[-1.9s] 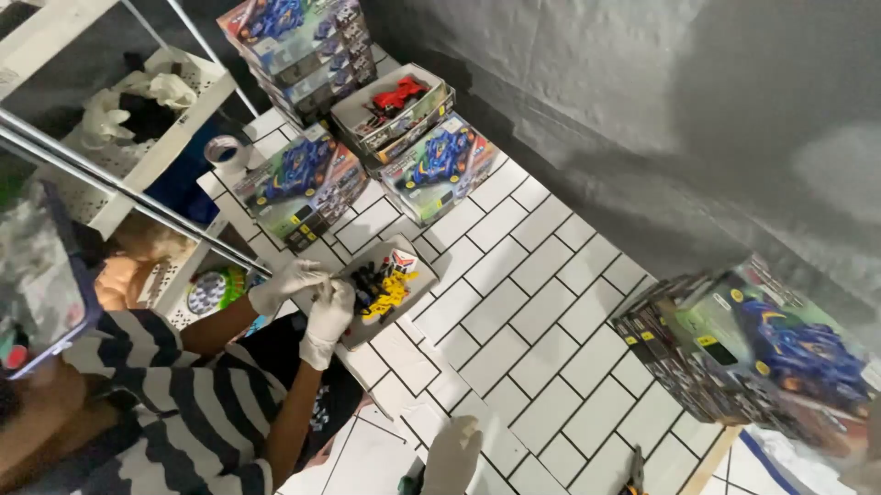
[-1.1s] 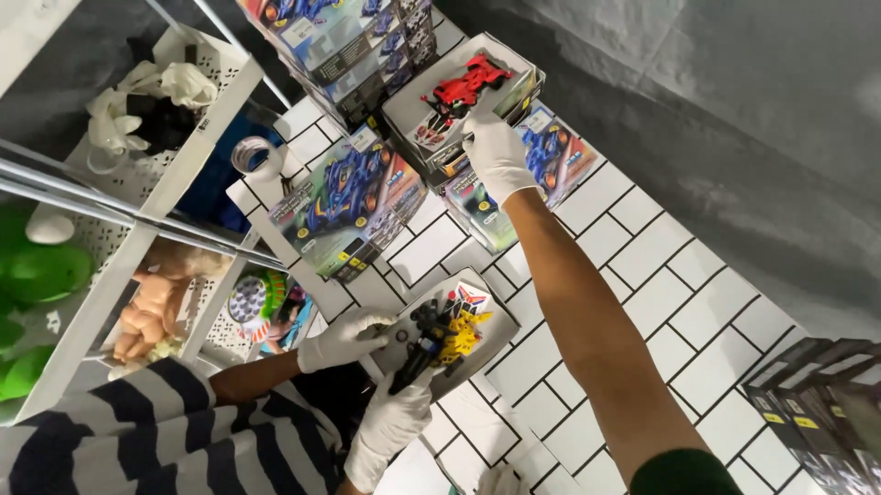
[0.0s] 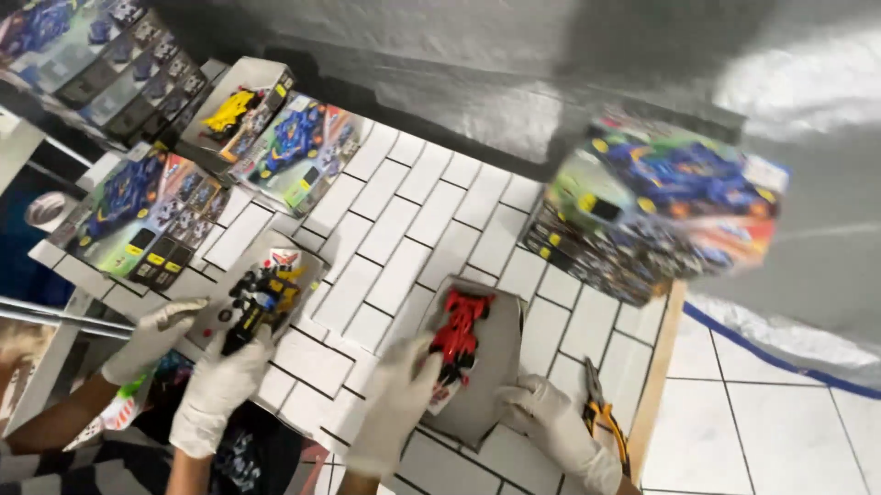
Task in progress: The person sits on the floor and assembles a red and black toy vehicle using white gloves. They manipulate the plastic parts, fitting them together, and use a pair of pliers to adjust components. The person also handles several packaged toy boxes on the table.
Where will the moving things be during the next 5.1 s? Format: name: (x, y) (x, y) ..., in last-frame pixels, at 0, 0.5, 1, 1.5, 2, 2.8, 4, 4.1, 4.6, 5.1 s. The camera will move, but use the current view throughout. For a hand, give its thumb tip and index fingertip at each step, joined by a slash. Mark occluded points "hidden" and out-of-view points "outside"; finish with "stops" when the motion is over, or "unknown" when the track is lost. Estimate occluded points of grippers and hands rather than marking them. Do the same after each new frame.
open grey cardboard box tray: (471, 360) (487, 428) (503, 473) stops
red toy car body shell: (458, 330) (475, 415) (498, 465) (499, 475) (485, 465) (482, 451) (504, 466) (500, 466) (498, 460) (491, 451)
black toy car chassis: (460, 352) (474, 405) (489, 460) (483, 457) (471, 446) (461, 434) (487, 455) (483, 456) stops
left hand: (436, 357)/(431, 340) (486, 428)/(447, 393) (518, 482)/(480, 417) (518, 477)/(499, 451) (496, 462)/(483, 444) (487, 436)/(474, 425) (500, 472)/(486, 456) (499, 474)/(483, 455) (502, 479)/(485, 466) (492, 472)/(473, 461)
right hand: (509, 403)/(497, 394) (565, 475)/(509, 446) outside/(533, 481) (530, 422)/(534, 424) (511, 416)/(518, 404) (510, 469)/(521, 466) (516, 424)/(523, 405) (517, 422)/(521, 409) (517, 419)/(517, 417) (508, 405)/(512, 398)

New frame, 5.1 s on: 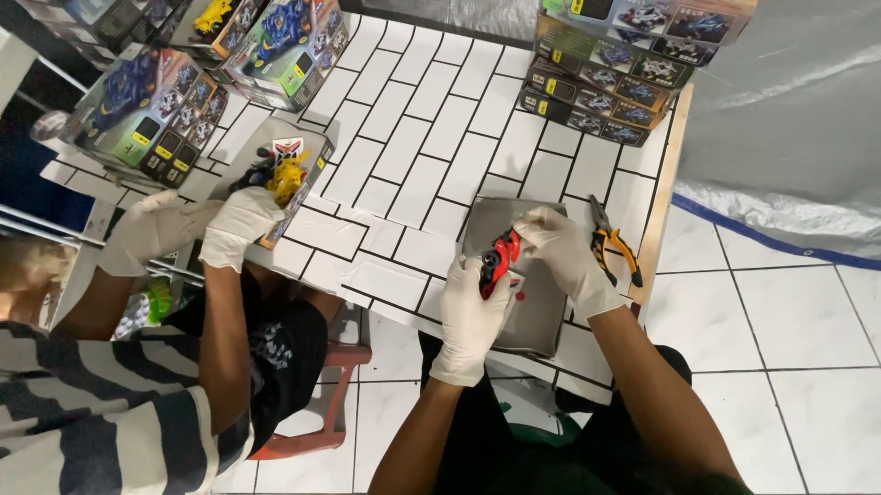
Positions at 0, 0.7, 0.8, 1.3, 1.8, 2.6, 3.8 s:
red toy car body shell: (502, 258) (506, 256) (511, 254) (521, 267) (515, 259) (488, 238) (490, 239)
black toy car chassis: (490, 264) (494, 259) (502, 257) (514, 265) (508, 259) (472, 245) (473, 247)
left hand: (506, 279)/(486, 270) (510, 276)/(490, 259) (511, 276)/(494, 259) (510, 291)/(501, 274) (510, 278)/(496, 259) (496, 241)/(470, 235) (497, 238)/(469, 238)
right hand: (515, 226)/(519, 222) (533, 234)/(534, 227) (520, 233)/(526, 230) (532, 250)/(542, 246) (544, 260)/(549, 252) (508, 290)/(518, 290) (503, 292)/(518, 285)

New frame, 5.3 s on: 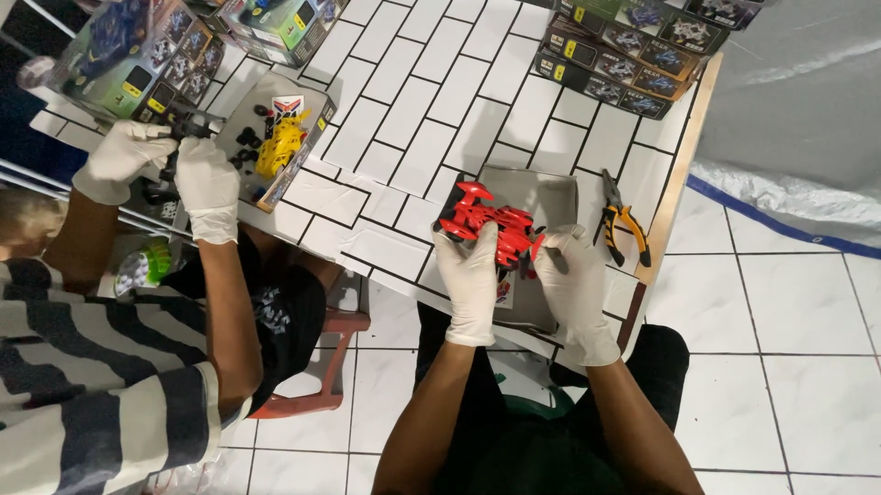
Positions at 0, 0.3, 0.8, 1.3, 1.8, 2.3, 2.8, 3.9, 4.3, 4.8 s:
red toy car body shell: (496, 227) (480, 216) (483, 224) (455, 222) (502, 227) (506, 228) (503, 254) (508, 243) (509, 240) (508, 256)
black toy car chassis: (485, 232) (475, 227) (473, 233) (447, 227) (483, 230) (488, 233) (470, 238) (490, 250) (474, 249) (500, 230)
small silver and blue motor: hidden hidden hidden hidden hidden hidden (489, 268) (493, 288) (481, 276) (506, 258)
left hand: (498, 217)/(465, 209) (482, 211)/(451, 205) (498, 221)/(465, 211) (485, 223)/(472, 218) (517, 226)/(507, 221) (519, 238)/(504, 219) (445, 220)/(463, 210) (468, 233)/(477, 226) (458, 218)/(472, 219) (478, 223)/(490, 214)
right hand: (536, 247)/(541, 244) (535, 246)/(540, 239) (516, 251)/(522, 243) (553, 236)/(556, 232) (496, 277)/(517, 228) (506, 265)/(517, 231) (508, 282)/(518, 246) (486, 259)/(496, 256) (506, 255)/(508, 238) (514, 258)/(523, 242)

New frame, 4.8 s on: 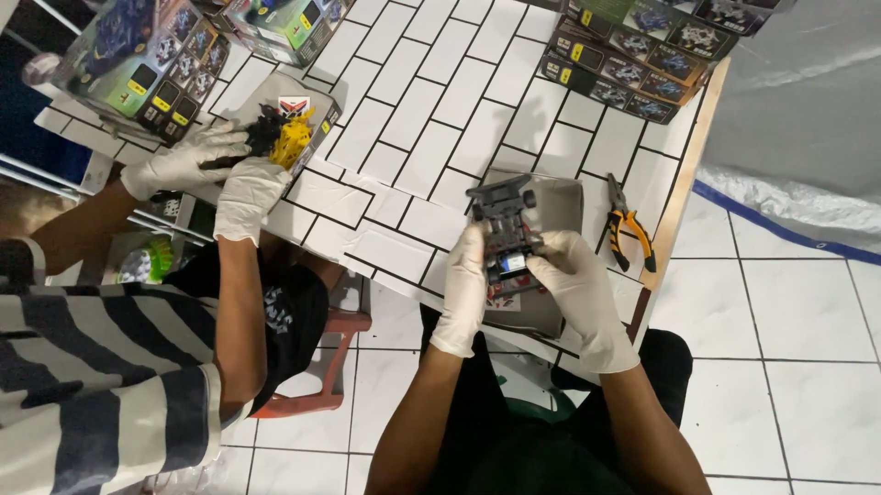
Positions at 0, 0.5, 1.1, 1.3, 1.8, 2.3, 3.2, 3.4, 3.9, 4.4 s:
black toy car chassis: (507, 234) (501, 226) (508, 227) (518, 228) (541, 258) (540, 266) (525, 274) stops
small silver and blue motor: (512, 263) hidden hidden hidden hidden (529, 288) hidden hidden hidden hidden
thin metal axle: hidden (542, 256) hidden hidden hidden hidden hidden (519, 268) (518, 288) (515, 258)
left hand: (484, 226)/(495, 218) (522, 258)/(515, 243) (528, 264)/(517, 254) (530, 267)/(518, 261) (513, 267)/(513, 243) (531, 293)/(516, 268) (511, 268)/(518, 234) (512, 263)/(507, 254) stops
right hand: (520, 263)/(529, 246) (551, 240)/(544, 243) (533, 269)/(536, 265) (537, 267)/(553, 267) (543, 240)/(550, 230) (540, 281)/(550, 272) (508, 280)/(518, 264) (518, 273)/(525, 266) (517, 264)/(521, 257) (521, 258)/(525, 254)

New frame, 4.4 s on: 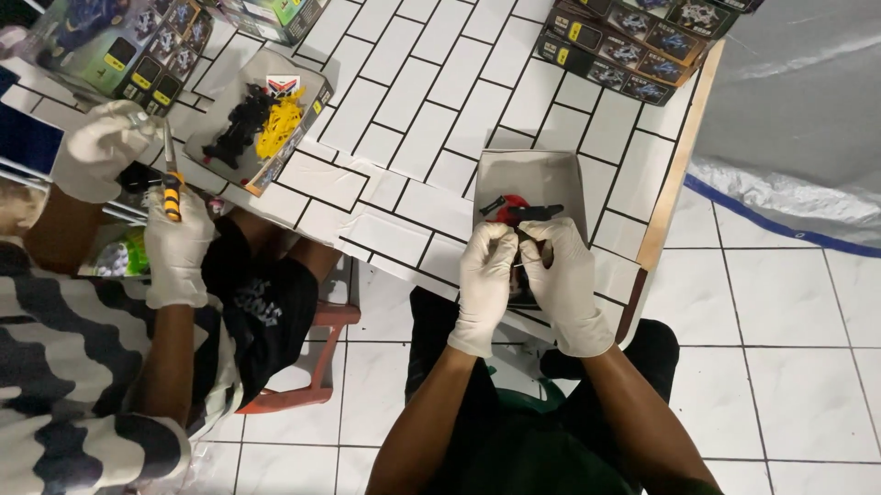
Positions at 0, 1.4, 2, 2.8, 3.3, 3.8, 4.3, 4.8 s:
left hand: (515, 236)/(513, 239) (523, 256)/(518, 261) (477, 254)/(478, 247) (514, 240)/(518, 231) (521, 241)/(514, 239) (522, 244)/(519, 238) (506, 257)/(507, 256) (526, 256)/(519, 240)
right hand: (524, 237)/(529, 232) (519, 260)/(534, 261) (550, 248)/(530, 237) (518, 246)/(519, 229) (523, 248)/(527, 233) (557, 209)/(547, 201) (546, 202)/(539, 187) (537, 213)/(535, 192)

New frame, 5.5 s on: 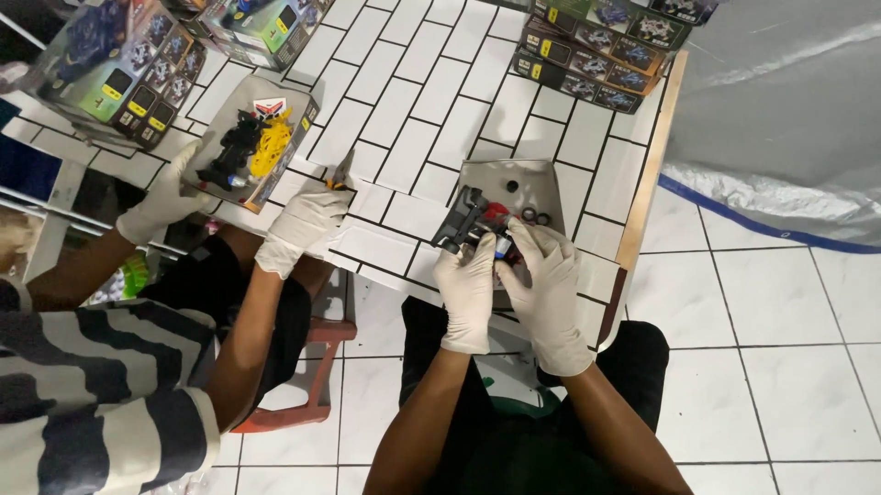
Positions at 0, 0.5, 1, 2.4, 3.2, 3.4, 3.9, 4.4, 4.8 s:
black toy car chassis: (471, 226) (482, 227) (496, 212) (503, 221) (498, 238) (501, 223) (508, 232) (499, 222) (499, 222)
small silver and blue motor: (502, 247) (531, 255) hidden hidden hidden hidden hidden hidden (430, 282)
left hand: (495, 234)/(483, 225) (498, 234)/(487, 223) (504, 227)/(494, 219) (508, 232)/(498, 217) (499, 239)/(499, 231) (512, 227)/(506, 217) (506, 256)/(505, 241) (499, 261)/(501, 245) (423, 273)/(425, 268)
right hand: (494, 262)/(509, 225) (513, 260)/(535, 250) (520, 249)/(536, 226) (529, 238)/(535, 215) (528, 245)/(528, 235) (526, 245)/(531, 234) (539, 249)/(550, 239) (488, 278)/(492, 211) (431, 249)/(428, 246)

